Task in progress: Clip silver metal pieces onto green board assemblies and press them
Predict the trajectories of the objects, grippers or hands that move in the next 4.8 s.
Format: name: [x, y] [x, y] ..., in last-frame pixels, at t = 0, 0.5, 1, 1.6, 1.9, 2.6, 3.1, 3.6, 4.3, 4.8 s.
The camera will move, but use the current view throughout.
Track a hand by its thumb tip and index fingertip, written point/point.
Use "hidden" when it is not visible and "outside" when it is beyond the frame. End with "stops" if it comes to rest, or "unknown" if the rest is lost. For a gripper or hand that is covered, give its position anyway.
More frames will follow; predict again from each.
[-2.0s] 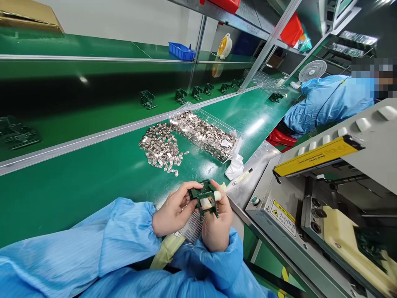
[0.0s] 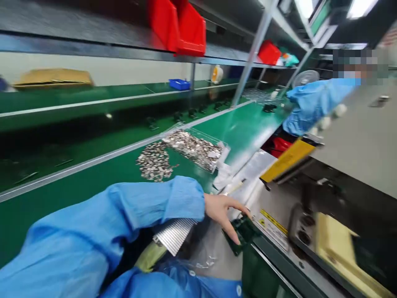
green board assembly: [242, 232] [227, 189] [111, 132] [128, 129] stops
green board assembly: [58, 150] [58, 150] [58, 150] [58, 150] [65, 146] [98, 184] [117, 187] [164, 208] stops
left hand: [236, 245]/[250, 224] [212, 198]/[221, 176] [118, 133]/[104, 128] [75, 148]/[51, 136] [72, 145]/[72, 141] [108, 196]/[95, 171] [123, 196]/[120, 172] [163, 216]/[167, 194] [160, 212]/[166, 199] [160, 214]/[164, 200]

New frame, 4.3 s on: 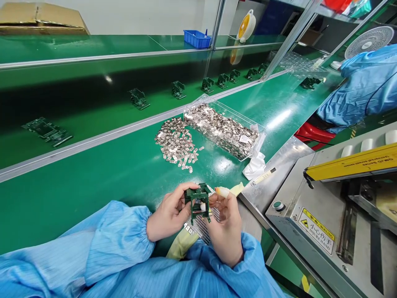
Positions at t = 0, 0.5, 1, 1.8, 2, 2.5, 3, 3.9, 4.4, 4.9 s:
green board assembly: [198, 203] [198, 201] [200, 203] [202, 216] [207, 225] [219, 191] [223, 193] [221, 193] [225, 198] [252, 232]
left hand: [196, 203]/[199, 189] [195, 205]/[197, 189] [195, 207]/[198, 191] [201, 220]/[202, 204] [207, 228]/[209, 212] [220, 199]/[217, 183] [220, 197]/[222, 183] [219, 197]/[220, 183] [215, 200]/[221, 188] [245, 229]/[256, 213]
right hand: [205, 206]/[213, 196] [201, 201]/[211, 195] [202, 209]/[200, 209] [205, 222]/[215, 224] [210, 231]/[220, 233] [226, 223]/[222, 223] [221, 218]/[218, 226] [231, 204]/[227, 200] [223, 198]/[225, 193] [251, 254]/[273, 215]

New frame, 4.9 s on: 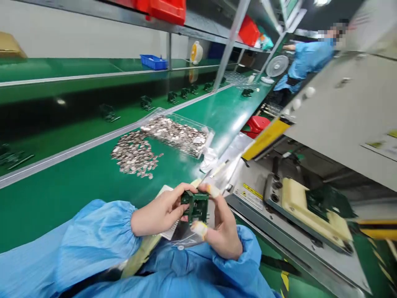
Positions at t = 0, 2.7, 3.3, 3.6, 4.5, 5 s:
green board assembly: [329, 202] [94, 119] [106, 116] stops
green board assembly: [12, 157] [12, 157] [12, 157] outside [141, 171] [150, 187]
left hand: [189, 207]/[198, 192] [100, 121]/[81, 109] [33, 158]/outside [51, 149]/[6, 135] [153, 181]/[148, 170] [161, 199]/[148, 178]
right hand: [194, 225]/[207, 189] [189, 176]/[185, 170] [165, 154]/[164, 155] [165, 156]/[164, 156] [159, 190]/[152, 200] [168, 197]/[167, 200]

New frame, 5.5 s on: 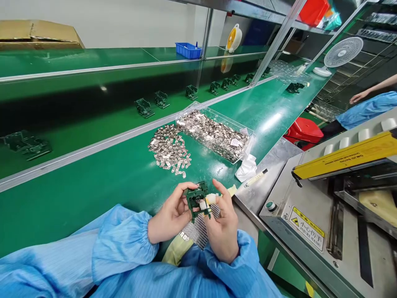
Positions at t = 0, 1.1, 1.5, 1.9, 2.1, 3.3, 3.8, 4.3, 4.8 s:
green board assembly: [198, 201] [197, 203] [195, 204] [200, 220] [210, 236] [218, 196] [213, 193] [209, 196] [210, 201]
left hand: [200, 210]/[199, 189] [195, 204]/[197, 192] [197, 206]/[197, 194] [201, 224]/[201, 207] [207, 233]/[207, 214] [209, 200]/[212, 187] [209, 198]/[209, 185] [209, 201]/[208, 187] [208, 203]/[210, 190]
right hand: [206, 209]/[202, 203] [202, 208]/[201, 204] [198, 205]/[204, 206] [201, 219]/[211, 222] [216, 231]/[223, 230] [221, 217]/[215, 221] [225, 233]/[221, 239] [229, 220]/[227, 220] [213, 205]/[212, 207]

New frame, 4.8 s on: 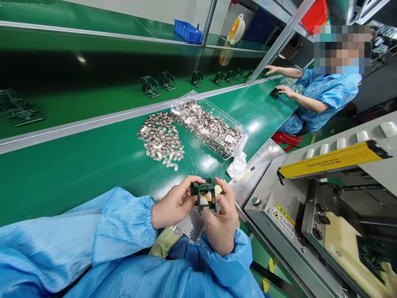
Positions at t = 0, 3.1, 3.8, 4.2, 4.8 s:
green board assembly: [376, 269] [115, 87] [127, 88] stops
green board assembly: [19, 110] [19, 110] [19, 110] [130, 156] [186, 180]
left hand: [201, 198]/[204, 184] [125, 90]/[105, 76] [71, 118]/[12, 89] unknown
right hand: [205, 199]/[205, 201] [207, 157]/[203, 155] [179, 132]/[175, 132] [189, 156]/[183, 157] [207, 215]/[196, 212]

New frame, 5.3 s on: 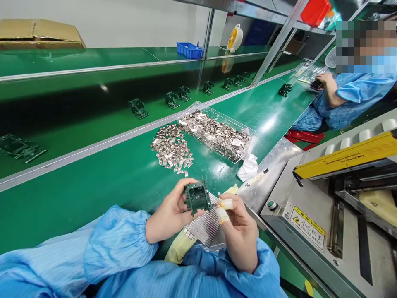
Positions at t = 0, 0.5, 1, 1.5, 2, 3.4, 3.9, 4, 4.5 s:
green board assembly: [197, 197] [203, 203] [200, 205] [200, 210] [209, 228] [212, 194] [212, 199] [214, 202] [217, 207]
left hand: [207, 217]/[200, 186] [204, 211]/[203, 190] [198, 206]/[201, 194] [199, 211]/[202, 199] [203, 226]/[209, 210] [212, 198]/[212, 185] [210, 203]/[213, 190] [210, 205]/[214, 192] [209, 209]/[217, 197]
right hand: [217, 210]/[216, 211] [205, 210]/[203, 207] [204, 210]/[207, 203] [203, 212]/[210, 208] [221, 229]/[226, 225] [235, 238]/[230, 232] [221, 212]/[218, 207] [216, 209]/[215, 206] [213, 207]/[218, 203]

